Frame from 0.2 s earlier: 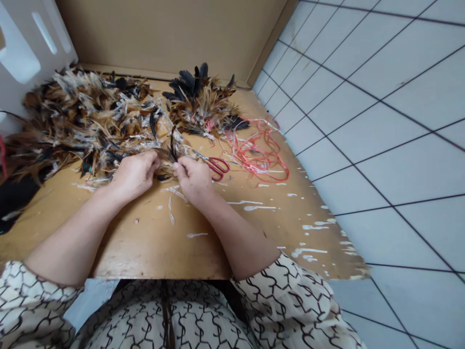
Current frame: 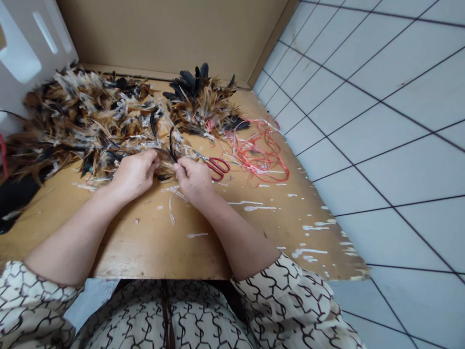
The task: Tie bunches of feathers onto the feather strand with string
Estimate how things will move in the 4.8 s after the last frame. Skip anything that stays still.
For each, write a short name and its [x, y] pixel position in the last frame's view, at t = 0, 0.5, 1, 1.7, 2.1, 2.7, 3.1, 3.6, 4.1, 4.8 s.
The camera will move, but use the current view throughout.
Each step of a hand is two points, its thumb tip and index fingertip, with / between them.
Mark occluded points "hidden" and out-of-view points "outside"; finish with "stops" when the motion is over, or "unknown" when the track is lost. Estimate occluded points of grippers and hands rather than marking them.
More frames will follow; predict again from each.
small bunch of black and brown feathers: [171, 151] [162, 159] [191, 142] [202, 135] [200, 135] [178, 153] [172, 157] [169, 157] [185, 143] [182, 145]
left hand: [152, 164]/[155, 168] [149, 167]/[155, 166] [154, 162]/[155, 163] [151, 184]/[147, 179] [151, 164]/[144, 167] [156, 148]/[150, 151] [156, 147]/[151, 150] [155, 148]/[151, 150] [162, 167]/[159, 166] [153, 151]/[148, 152]
right hand: [174, 164]/[174, 175] [171, 171]/[170, 177] [192, 155]/[190, 164] [196, 147]/[196, 159] [192, 148]/[191, 157] [168, 164]/[167, 170] [163, 166]/[165, 174] [166, 167]/[167, 175] [181, 155]/[185, 163] [176, 156]/[182, 167]

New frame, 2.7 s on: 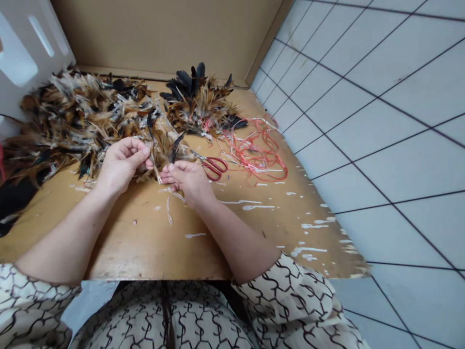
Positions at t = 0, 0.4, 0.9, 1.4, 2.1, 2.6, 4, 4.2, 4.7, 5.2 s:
small bunch of black and brown feathers: [174, 153] [168, 157] [165, 157] [181, 143] [178, 145] [179, 142] [164, 155] [165, 154] [182, 146] [180, 148]
left hand: [152, 148]/[146, 151] [152, 148]/[147, 151] [151, 148]/[147, 150] [159, 167]/[156, 167] [149, 151]/[144, 153] [147, 148]/[144, 148] [155, 155]/[153, 156] [159, 154]/[153, 152] [183, 173]/[172, 177] [180, 172]/[172, 174]
right hand: [164, 164]/[164, 170] [160, 167]/[161, 174] [163, 167]/[164, 176] [177, 155]/[182, 163] [172, 156]/[179, 167] [174, 153]/[181, 167] [158, 167]/[165, 177] [160, 165]/[167, 176] [170, 156]/[176, 169] [170, 157]/[177, 169]

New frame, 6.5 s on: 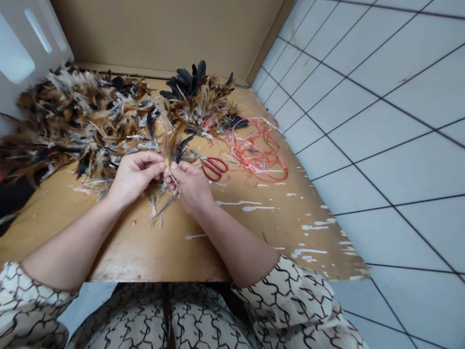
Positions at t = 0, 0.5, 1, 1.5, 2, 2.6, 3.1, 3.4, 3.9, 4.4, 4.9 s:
left hand: [170, 164]/[165, 164] [162, 161]/[164, 162] [162, 164]/[168, 166] [161, 167]/[169, 166] [164, 170]/[171, 170] [169, 158]/[165, 165] [180, 164]/[169, 168] [182, 172]/[172, 174] [173, 166]/[169, 172] [169, 166]/[164, 172] [166, 161]/[161, 165]
right hand: [166, 161]/[169, 172] [163, 164]/[166, 174] [163, 169]/[163, 171] [162, 173]/[167, 173] [164, 173]/[169, 173] [168, 160]/[175, 169] [171, 164]/[175, 168] [170, 166]/[175, 171] [167, 164]/[167, 174] [165, 168]/[170, 179] [166, 162]/[176, 178]

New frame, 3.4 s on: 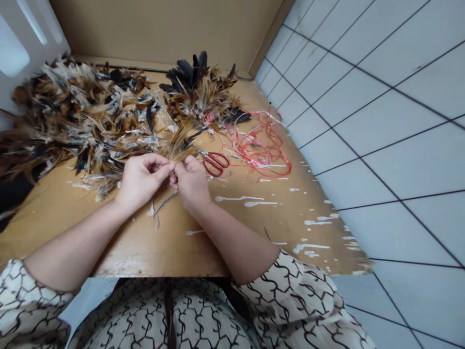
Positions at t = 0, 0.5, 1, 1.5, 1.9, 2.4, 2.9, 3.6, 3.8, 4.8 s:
small bunch of black and brown feathers: [180, 148] [172, 146] [173, 149] [175, 150] [181, 152] [183, 151] [187, 148] [190, 145] [201, 139] [177, 158]
left hand: [183, 167]/[173, 169] [173, 161]/[170, 167] [169, 161]/[164, 167] [167, 155]/[162, 160] [176, 159]/[167, 165] [173, 165]/[170, 172] [176, 162]/[169, 165] [177, 165]/[167, 167] [175, 194]/[167, 195] [159, 170]/[161, 173]
right hand: [171, 161]/[175, 166] [167, 158]/[167, 169] [166, 163]/[171, 174] [167, 157]/[177, 173] [164, 156]/[170, 173] [164, 154]/[170, 168] [168, 147]/[168, 160] [169, 146]/[176, 161] [177, 141]/[183, 154] unknown

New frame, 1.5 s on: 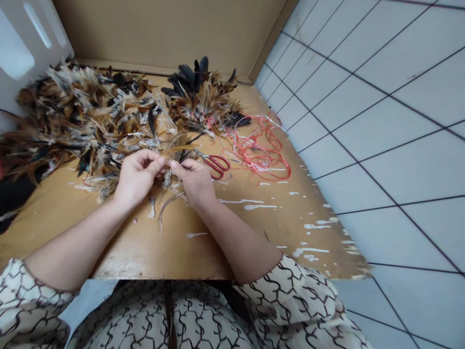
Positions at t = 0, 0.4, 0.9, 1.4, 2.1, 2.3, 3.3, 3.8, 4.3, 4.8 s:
small bunch of black and brown feathers: [177, 153] [182, 155] [185, 154] [188, 151] [192, 148] [202, 142] [178, 161] [177, 161] [188, 149] [188, 148]
left hand: [168, 158]/[163, 163] [178, 162]/[168, 168] [174, 168]/[171, 175] [178, 165]/[171, 168] [178, 168]/[169, 169] [176, 196]/[168, 197] [160, 173]/[162, 175] [159, 170]/[162, 174] [152, 154]/[153, 154] [161, 173]/[162, 177]
right hand: [168, 159]/[178, 176] [165, 158]/[172, 176] [166, 156]/[172, 171] [169, 150]/[169, 163] [171, 149]/[178, 164] [179, 144]/[184, 157] unknown

